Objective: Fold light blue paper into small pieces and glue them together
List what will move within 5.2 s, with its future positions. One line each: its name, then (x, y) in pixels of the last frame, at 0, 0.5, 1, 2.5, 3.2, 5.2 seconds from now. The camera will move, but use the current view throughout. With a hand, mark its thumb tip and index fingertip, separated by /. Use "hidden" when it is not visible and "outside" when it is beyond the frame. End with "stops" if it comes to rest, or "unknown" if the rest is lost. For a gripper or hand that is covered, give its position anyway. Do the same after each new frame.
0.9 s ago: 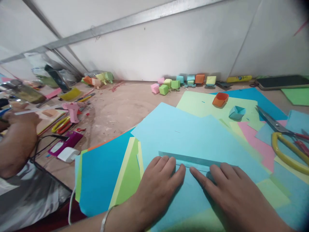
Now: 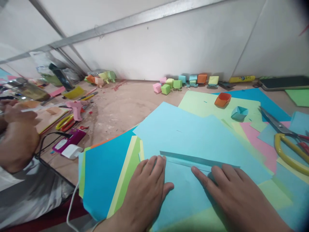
light blue paper strip: (198, 162) (198, 162) (197, 163) (206, 176) (202, 173) (200, 158)
left hand: (169, 177)/(163, 158) (184, 193)/(182, 166) (182, 190)/(182, 164) (191, 168)/(193, 167) (198, 172)/(199, 170) (188, 166)/(185, 175)
right hand: (210, 185)/(194, 168) (213, 186)/(195, 169) (219, 186)/(201, 166) (233, 177)/(220, 179) (222, 183)/(209, 168) unknown

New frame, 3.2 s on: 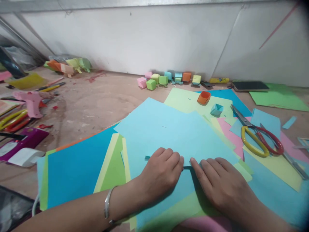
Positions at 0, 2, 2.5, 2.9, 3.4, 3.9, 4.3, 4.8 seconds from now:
light blue paper strip: (185, 164) (184, 151) (185, 152) (188, 159) (188, 174) (188, 165) (188, 168) (187, 169)
left hand: (182, 164)/(183, 162) (173, 160)/(170, 168) (172, 161)/(171, 168) (171, 168)/(170, 177) (178, 173)/(174, 180) (179, 163)/(176, 167) (179, 163)/(174, 170) (179, 175)/(179, 175)

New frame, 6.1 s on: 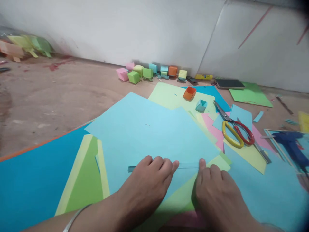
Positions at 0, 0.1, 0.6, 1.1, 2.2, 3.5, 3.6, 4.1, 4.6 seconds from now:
light blue paper strip: (177, 166) (178, 167) (171, 166) (165, 167) (169, 167) (180, 149) (180, 152) (180, 147) (179, 157)
left hand: (164, 174)/(176, 162) (163, 173)/(176, 163) (162, 168)/(167, 164) (141, 164)/(143, 166) (165, 199)/(160, 160) (173, 173)/(168, 179) (175, 163)/(173, 169) (189, 152)/(179, 158) (191, 160)/(182, 156)
right hand: (205, 175)/(195, 163) (212, 177)/(203, 168) (188, 172)/(177, 160) (186, 172)/(172, 162) (185, 175)/(173, 162) (199, 161)/(191, 164) (198, 159)/(193, 162) (194, 159)/(191, 164) (184, 161)/(184, 170)

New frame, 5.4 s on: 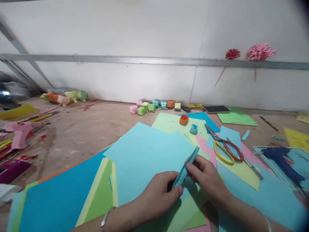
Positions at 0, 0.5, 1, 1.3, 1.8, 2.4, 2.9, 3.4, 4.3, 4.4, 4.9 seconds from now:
light blue paper strip: (183, 173) (184, 170) (182, 173) (185, 172) (179, 162) (175, 164) (173, 166) (175, 164) (170, 165) (169, 159) (171, 159)
left hand: (185, 189)/(180, 192) (185, 176)/(183, 186) (183, 180)/(184, 184) (181, 191)/(183, 187) (159, 172)/(169, 170) (150, 165)/(155, 170) (144, 177)/(151, 182) (158, 166)/(159, 169) (161, 167)/(158, 168) (154, 160)/(151, 161) (150, 168)/(144, 170)
right hand: (186, 163)/(188, 169) (200, 147)/(200, 154) (199, 145)/(200, 152) (198, 145)/(201, 150) (196, 153)/(195, 150) (193, 157)/(193, 165) (195, 161)/(194, 169) (194, 158)/(193, 166) (187, 165)/(182, 168) (190, 162)/(182, 162) (191, 153)/(195, 157)

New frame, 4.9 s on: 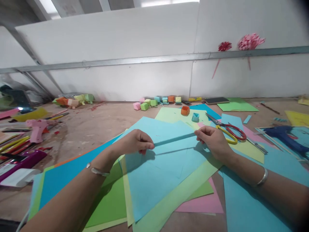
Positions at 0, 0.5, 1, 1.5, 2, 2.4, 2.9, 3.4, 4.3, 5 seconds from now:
light blue paper strip: (175, 139) (179, 175) (166, 167) (167, 171) (166, 173) (167, 173) (166, 174) (165, 173) (161, 170) (160, 172)
left hand: (155, 148)/(150, 151) (172, 144)/(170, 159) (171, 146)/(164, 149) (168, 147)/(164, 149) (166, 149)/(165, 148) (167, 148)/(165, 148) (166, 148)/(164, 147) (167, 146)/(164, 147) (165, 141)/(162, 140) (163, 147)/(162, 143)
right hand: (193, 131)/(197, 136) (173, 134)/(181, 134) (166, 142)/(167, 142) (167, 143)/(166, 145) (168, 142)/(165, 147) (169, 141)/(166, 146) (167, 145)/(164, 146) (168, 142)/(167, 146) (164, 142)/(167, 141) (168, 145)/(167, 146)

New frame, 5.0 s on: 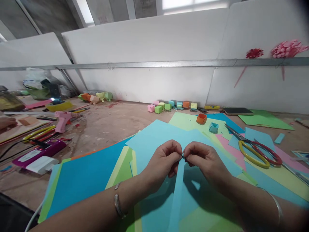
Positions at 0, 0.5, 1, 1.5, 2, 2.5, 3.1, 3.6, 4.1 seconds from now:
light blue paper strip: (178, 190) (179, 190) (181, 193) (177, 193) (191, 185) (181, 122) (211, 141) (206, 189) (186, 190)
left hand: (182, 158)/(181, 154) (186, 155)/(180, 151) (190, 158)/(183, 157) (183, 162)/(181, 160) (186, 154)/(182, 152) (185, 157)/(181, 155) (183, 164)/(182, 158) (185, 161)/(183, 159) (186, 160)/(183, 155)
right hand: (188, 158)/(187, 158) (187, 156)/(187, 157) (184, 155)/(190, 161) (186, 156)/(187, 162) (190, 151)/(187, 154) (183, 156)/(187, 160) (187, 163)/(189, 160) (187, 159)/(186, 161) (187, 155)/(185, 158)

